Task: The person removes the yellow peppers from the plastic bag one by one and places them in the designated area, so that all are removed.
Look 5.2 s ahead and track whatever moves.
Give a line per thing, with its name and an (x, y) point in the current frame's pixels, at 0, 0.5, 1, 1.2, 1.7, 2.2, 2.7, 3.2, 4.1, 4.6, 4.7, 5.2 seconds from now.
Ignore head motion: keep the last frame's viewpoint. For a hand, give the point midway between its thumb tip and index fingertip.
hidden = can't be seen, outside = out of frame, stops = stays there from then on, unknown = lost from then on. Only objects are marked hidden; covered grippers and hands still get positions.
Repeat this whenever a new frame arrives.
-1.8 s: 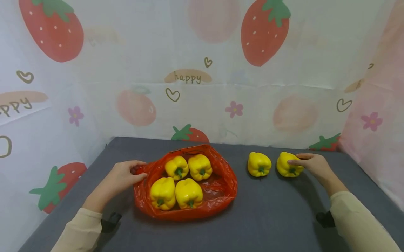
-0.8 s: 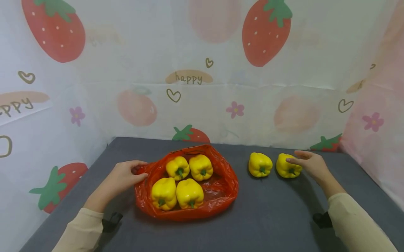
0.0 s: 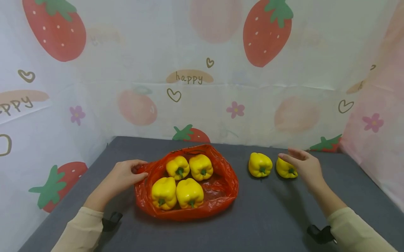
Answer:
right hand: (276, 148) (261, 153) (243, 159) (236, 162) (221, 167) (208, 174) (200, 177) (193, 180) (191, 183) (191, 184) (191, 184) (194, 179)

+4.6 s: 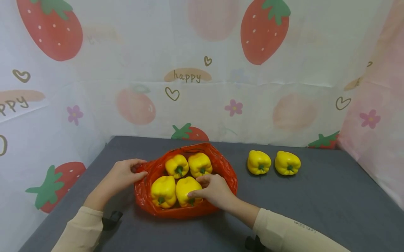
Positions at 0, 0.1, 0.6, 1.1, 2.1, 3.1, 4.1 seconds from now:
yellow bell pepper: (189, 192) (189, 191) (192, 188) (194, 185) (205, 177) (223, 168) (245, 164)
right hand: (190, 183) (190, 182) (193, 178) (196, 175) (207, 166) (223, 158) (244, 155)

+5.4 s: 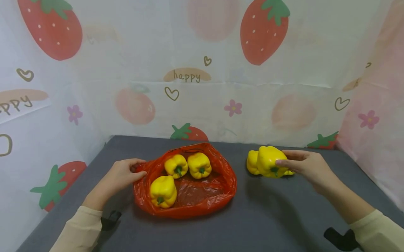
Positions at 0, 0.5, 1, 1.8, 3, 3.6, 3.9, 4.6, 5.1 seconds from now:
yellow bell pepper: (272, 162) (282, 159) (291, 157) (300, 157) (317, 157) (320, 158) (320, 161) (318, 163) (316, 165)
right hand: (269, 153) (279, 150) (288, 148) (298, 150) (314, 149) (317, 151) (316, 152) (313, 156) (312, 158)

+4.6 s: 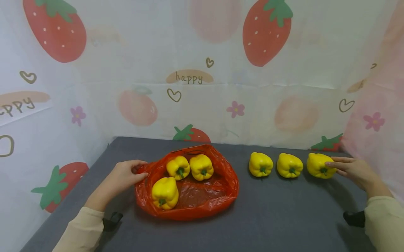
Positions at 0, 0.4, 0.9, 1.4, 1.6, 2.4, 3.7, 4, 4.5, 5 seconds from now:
right hand: (317, 158) (316, 160) (314, 159) (314, 145) (309, 143) (268, 146) (216, 165) (205, 170) (188, 173) (177, 177)

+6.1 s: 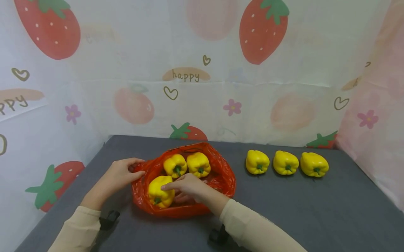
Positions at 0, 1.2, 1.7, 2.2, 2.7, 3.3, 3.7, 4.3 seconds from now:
yellow bell pepper: (162, 191) (175, 185) (185, 182) (196, 181) (210, 179) (226, 179) (234, 179) (246, 178)
right hand: (165, 184) (180, 176) (193, 171) (204, 170) (217, 169) (230, 169) (238, 169) (250, 170)

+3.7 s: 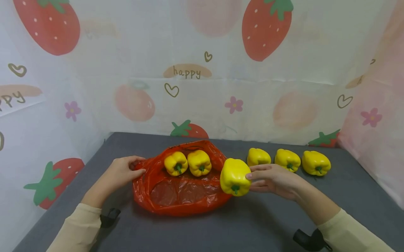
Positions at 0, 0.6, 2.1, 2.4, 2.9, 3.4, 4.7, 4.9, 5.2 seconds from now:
yellow bell pepper: (235, 177) (248, 177) (270, 190) (272, 192) stops
right hand: (240, 168) (252, 169) (271, 180) (275, 182) (276, 183) (275, 183) (273, 179) (274, 173) (273, 164)

